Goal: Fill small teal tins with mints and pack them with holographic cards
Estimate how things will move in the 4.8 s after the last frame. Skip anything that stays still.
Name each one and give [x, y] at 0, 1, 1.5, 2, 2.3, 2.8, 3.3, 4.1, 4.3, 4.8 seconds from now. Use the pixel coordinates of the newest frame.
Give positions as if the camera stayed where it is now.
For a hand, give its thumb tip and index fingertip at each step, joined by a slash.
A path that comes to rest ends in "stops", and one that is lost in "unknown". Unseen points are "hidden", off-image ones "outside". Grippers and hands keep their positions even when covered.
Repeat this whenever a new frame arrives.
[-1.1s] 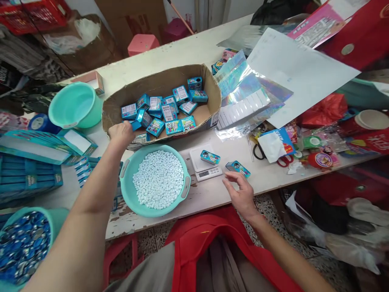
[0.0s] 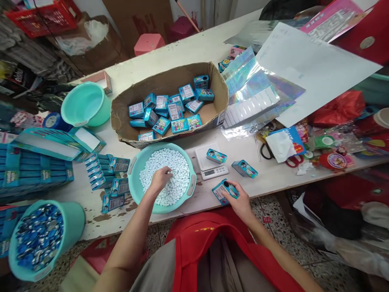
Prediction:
small teal tin: [216, 157] [216, 157] [168, 156] [96, 213] stops
small teal tin: [244, 169] [244, 169] [244, 169] [244, 169] [236, 153] [214, 153] [214, 153] [204, 158] [206, 157] [214, 155]
left hand: [171, 174]/[171, 174] [203, 145]/[210, 143] [169, 163]/[162, 154] [105, 210]/[93, 212] [103, 215]/[87, 218] [164, 176]/[162, 171] [156, 167]/[157, 171] [186, 133]/[192, 147] [185, 132]/[192, 146] [161, 159]/[164, 165]
right hand: [222, 190]/[225, 182] [226, 187]/[228, 180] [215, 191]/[220, 179] [241, 171]/[252, 166] [232, 160]/[241, 153] [234, 163]/[239, 155] [233, 168]/[235, 163] [201, 161]/[202, 155] [201, 160]/[203, 154] [211, 159]/[215, 150]

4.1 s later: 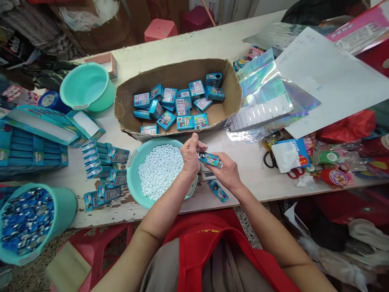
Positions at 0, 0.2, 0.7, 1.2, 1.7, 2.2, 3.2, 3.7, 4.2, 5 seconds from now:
small teal tin: [210, 160] [211, 159] [218, 158] [217, 158] [217, 158] [217, 158] [217, 158] [217, 158] [220, 158] [110, 200]
left hand: [196, 133]/[200, 148] [196, 131]/[200, 146] [164, 155]/[166, 162] [158, 162]/[159, 165] [184, 162]/[183, 161] [161, 154]/[163, 161] [202, 130]/[204, 143] [178, 159]/[178, 162] [217, 153]/[219, 149] [115, 202]/[109, 197]
right hand: [206, 163]/[208, 156] [207, 162]/[209, 156] [215, 162]/[220, 153] [241, 179]/[241, 177] [237, 185]/[237, 183] [236, 181]/[236, 180] [244, 179]/[243, 179] [239, 183]/[238, 182] [242, 184]/[241, 182] [215, 197]/[222, 189]

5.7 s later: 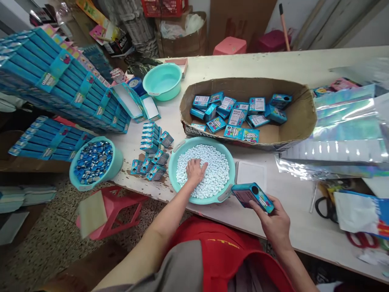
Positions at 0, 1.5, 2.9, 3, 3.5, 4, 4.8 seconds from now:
small teal tin: [253, 197] [215, 172] [216, 168] [215, 166] [222, 166] [211, 166] [220, 168]
left hand: [207, 164]/[202, 160] [202, 144]/[201, 150] [212, 143]/[211, 148] [202, 142]/[203, 145] [214, 168]/[211, 168] [198, 144]/[198, 149] [193, 138]/[196, 147]
right hand: [252, 200]/[260, 195] [208, 173]/[212, 166] [210, 169]/[214, 163] [212, 170]/[217, 163] [220, 168]/[224, 161] [210, 168]/[210, 162] [216, 172]/[221, 163]

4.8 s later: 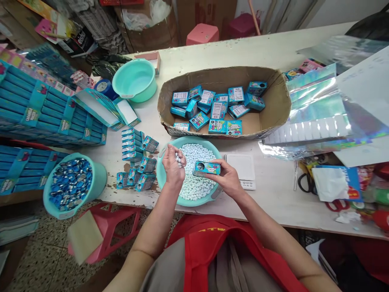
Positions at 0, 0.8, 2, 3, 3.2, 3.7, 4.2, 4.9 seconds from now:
small teal tin: [207, 169] [247, 164] [252, 164] [235, 163] [211, 170] [207, 170] [210, 171] [249, 165]
small teal tin: [217, 127] [217, 127] [227, 182] [233, 204] stops
left hand: [174, 144]/[180, 152] [217, 125]/[217, 124] [227, 199]/[232, 170] [192, 154]/[193, 158] [191, 149]/[192, 156] [191, 146]/[192, 153] [194, 145]/[197, 153] [202, 155]/[200, 159]
right hand: [204, 174]/[208, 163] [247, 170]/[256, 160] [242, 183]/[240, 172] [232, 167]/[235, 158] [209, 174]/[211, 166] [204, 174]/[207, 166] [208, 175]/[208, 166] [247, 167]/[251, 160]

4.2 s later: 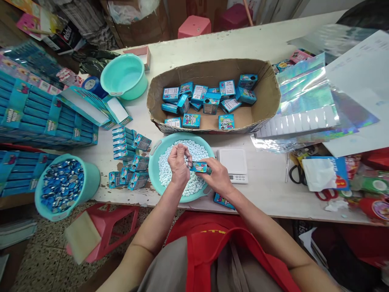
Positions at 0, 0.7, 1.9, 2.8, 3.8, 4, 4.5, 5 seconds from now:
small teal tin: [200, 167] [239, 159] [238, 158] [238, 158] [238, 158] [238, 158] [240, 158] [114, 193]
small teal tin: [224, 200] [224, 200] [241, 196] [252, 195] [254, 201] [255, 200] [259, 204] [234, 197]
left hand: [180, 142]/[184, 150] [193, 151]/[191, 155] [223, 157]/[217, 160] [199, 143]/[199, 146] [239, 150]/[233, 149] [236, 147]/[230, 150] [233, 158]/[230, 157] [111, 201]/[112, 206]
right hand: [198, 171]/[198, 163] [237, 162]/[242, 155] [234, 201]/[244, 185] [243, 199]/[257, 186] [244, 204]/[258, 191] [246, 203]/[260, 191] [250, 206]/[262, 193] [234, 199]/[228, 175]

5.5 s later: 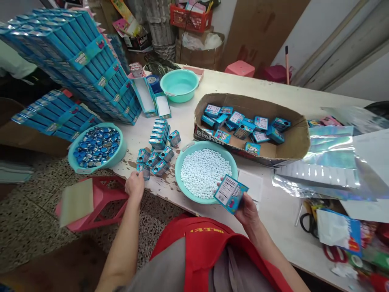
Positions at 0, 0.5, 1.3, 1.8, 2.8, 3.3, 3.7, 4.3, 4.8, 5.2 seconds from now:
small teal tin: [230, 193] [235, 198] [221, 173] [220, 169] [224, 166] [223, 170] [230, 170] [220, 171] [219, 171] [219, 167]
left hand: [145, 170]/[144, 173] [209, 168]/[203, 164] [217, 148]/[213, 150] [216, 145]/[213, 151] [221, 144]/[219, 152] [226, 147]/[223, 156] [213, 161]/[211, 162] [209, 153]/[207, 159] [214, 145]/[210, 152] [215, 144]/[212, 152]
right hand: [238, 189]/[223, 180] [238, 191]/[239, 188] [216, 174]/[219, 169] [213, 172]/[217, 166] [215, 169]/[219, 162] [215, 171]/[218, 164] [225, 174]/[229, 167] [217, 174]/[220, 168] [215, 172]/[217, 166] [214, 170]/[216, 164]

